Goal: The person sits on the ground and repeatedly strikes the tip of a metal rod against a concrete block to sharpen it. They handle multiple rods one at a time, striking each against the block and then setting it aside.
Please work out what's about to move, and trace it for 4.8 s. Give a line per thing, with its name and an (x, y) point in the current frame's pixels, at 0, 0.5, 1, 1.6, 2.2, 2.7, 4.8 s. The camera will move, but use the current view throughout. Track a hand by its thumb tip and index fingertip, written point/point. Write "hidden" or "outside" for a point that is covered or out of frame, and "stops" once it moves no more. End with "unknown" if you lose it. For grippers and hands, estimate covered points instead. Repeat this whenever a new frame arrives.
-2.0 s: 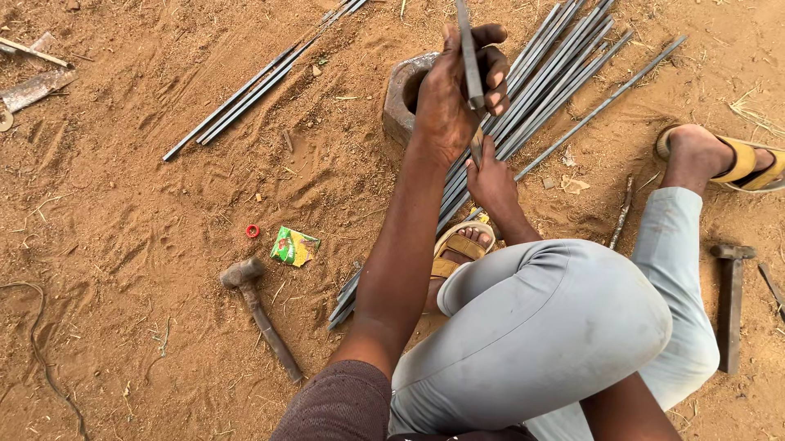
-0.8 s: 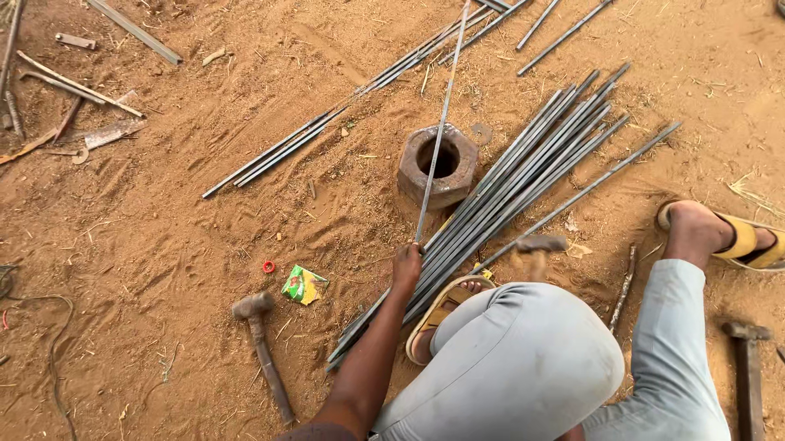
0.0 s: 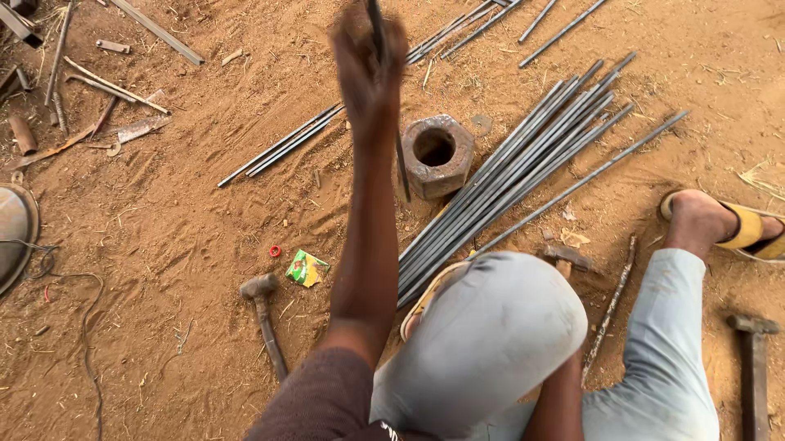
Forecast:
wooden-handled hammer: (565, 265) (565, 268) (559, 266) (558, 267) (559, 268) (557, 268) (505, 185)
long grey square metal rod: (392, 104) (274, 163) (258, 141) (409, 191) (431, 172) (436, 163) (418, 196)
left hand: (394, 51)/(378, 42) (82, 127)/(140, 153) (28, 230)/(84, 220) (311, 264)/(345, 245) (390, 235)/(362, 215) (416, 243)/(422, 239) (372, 318)/(372, 318)
right hand: (692, 189)/(726, 184) (683, 184)/(719, 178) (686, 188)/(722, 184) (686, 190)/(725, 184) (685, 185)/(726, 180) (685, 187)/(726, 181) (624, 176)/(675, 161)

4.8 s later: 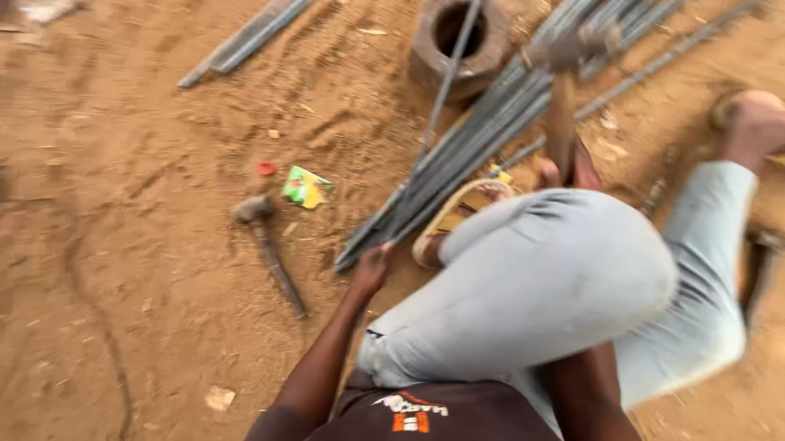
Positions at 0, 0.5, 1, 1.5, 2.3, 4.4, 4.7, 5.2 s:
wooden-handled hammer: (564, 86) (492, 54) (509, 45) (486, 59) (506, 50) (523, 52) (555, 63) (583, 182)
long grey square metal rod: (442, 98) (424, 153) (429, 148) (428, 150) (420, 147) (418, 153) (423, 134) (464, 67)
left hand: (392, 240)/(390, 238) (373, 314)/(381, 328) (379, 305)/(384, 315) (379, 303)/(384, 316) (367, 307)/(364, 314) (347, 345)/(342, 340) (347, 329)/(345, 326) (422, 167)/(423, 161)
right hand: (738, 75)/outside (489, 70)/(514, 33) (494, 61)/(521, 21) (480, 83)/(502, 45) (493, 55)/(515, 22) outside (559, 70)/(550, 72) outside

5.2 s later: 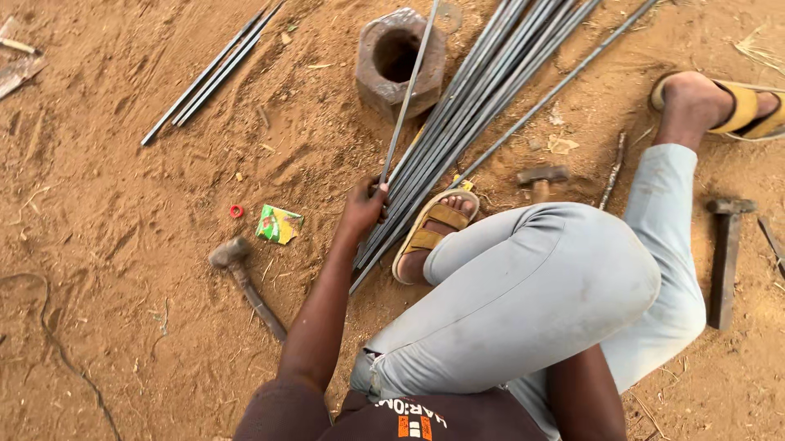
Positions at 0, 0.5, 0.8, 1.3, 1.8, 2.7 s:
wooden-handled hammer: (541, 183) (541, 182) (542, 180) (544, 180) (544, 183) (504, 76)
long grey square metal rod: (408, 92) (475, 67) (505, 35) (515, 32) (439, 87) (402, 113)
left hand: (385, 191)/(385, 185) (467, 70)/(487, 76) (491, 11)/(512, 24) (499, 2)/(519, 19) (427, 134)/(434, 142) (392, 187)/(397, 201)
right hand: (709, 58)/(722, 65) (716, 58)/(737, 63) (715, 53)/(742, 57) (710, 55)/(745, 56) (721, 58)/(760, 58) (491, 127)/(513, 91)

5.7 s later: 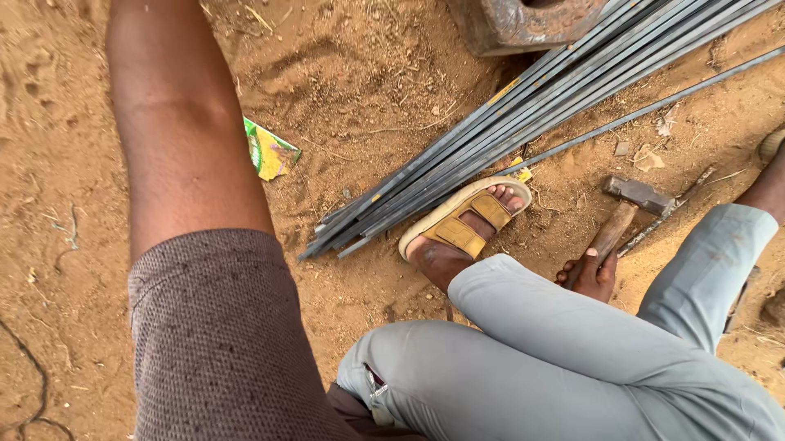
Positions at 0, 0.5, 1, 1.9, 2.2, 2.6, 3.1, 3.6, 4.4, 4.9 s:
wooden-handled hammer: (623, 214) (621, 213) (619, 211) (620, 214) (622, 211) (627, 208) (629, 208) (628, 211) (630, 190) (715, 46)
long grey square metal rod: hidden hidden outside outside outside outside outside outside outside (449, 74)
right hand: (590, 249)/(607, 236) (585, 250)/(599, 238) (584, 250)/(595, 238) outside outside outside outside outside outside (659, 85)/(750, 61)

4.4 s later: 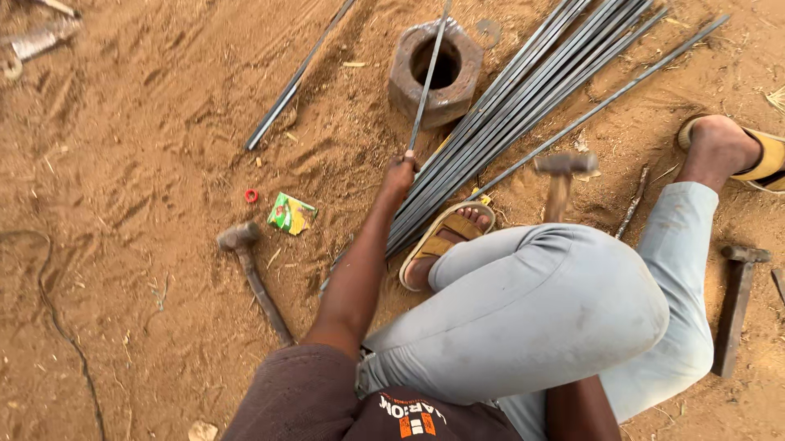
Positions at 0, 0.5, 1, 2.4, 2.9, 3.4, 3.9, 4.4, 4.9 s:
wooden-handled hammer: (561, 181) (517, 62) (502, 80) (531, 149) (560, 196) (561, 192) (558, 195) (531, 115) (490, 84)
long grey square metal rod: (428, 83) (412, 145) (412, 171) (423, 117) (485, 63) (506, 26) (447, 94) (418, 139) (415, 155)
left hand: (413, 153)/(417, 168) (365, 281)/(368, 305) (362, 329)/(362, 349) (396, 212)/(397, 232) (476, 31)/(512, 50) (498, 0)/(511, 12) (437, 114)/(447, 131) (392, 231)/(397, 253) (387, 242)/(388, 266)
right hand: (759, 95)/(755, 107) (503, 91)/(540, 63) (493, 57)/(495, 52) (651, 104)/(646, 119) (736, 101)/(739, 117) (735, 108)/(747, 119) (728, 114)/(745, 122) (520, 179)/(533, 162) (480, 72)/(483, 72)

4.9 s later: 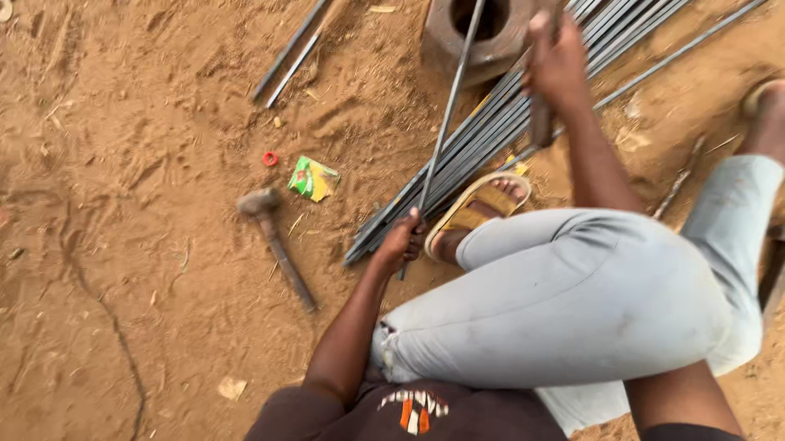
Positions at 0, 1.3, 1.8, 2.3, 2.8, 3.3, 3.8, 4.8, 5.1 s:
wooden-handled hammer: (546, 37) (594, 159) (594, 156) (594, 156) (586, 77) (517, 36) (504, 45) (500, 28) (572, 110)
long grey square metal rod: (448, 116) (565, 46) (567, 37) (560, 44) (458, 81) (444, 116) (423, 143) (407, 157) (423, 124)
left hand: (414, 210)/(415, 234) (551, 18)/(567, 47) (546, 6)/(570, 34) outside/(571, 35) (433, 164)/(434, 174) (412, 219)/(411, 229) (375, 282)/(377, 287) (353, 352)/(356, 357) (400, 215)/(399, 228)
right hand: (537, 22)/(538, 22) outside outside outside (565, 146)/(580, 127) (502, 48)/(513, 35) (503, 47)/(517, 25) (498, 59)/(506, 49) (769, 60)/(770, 68)

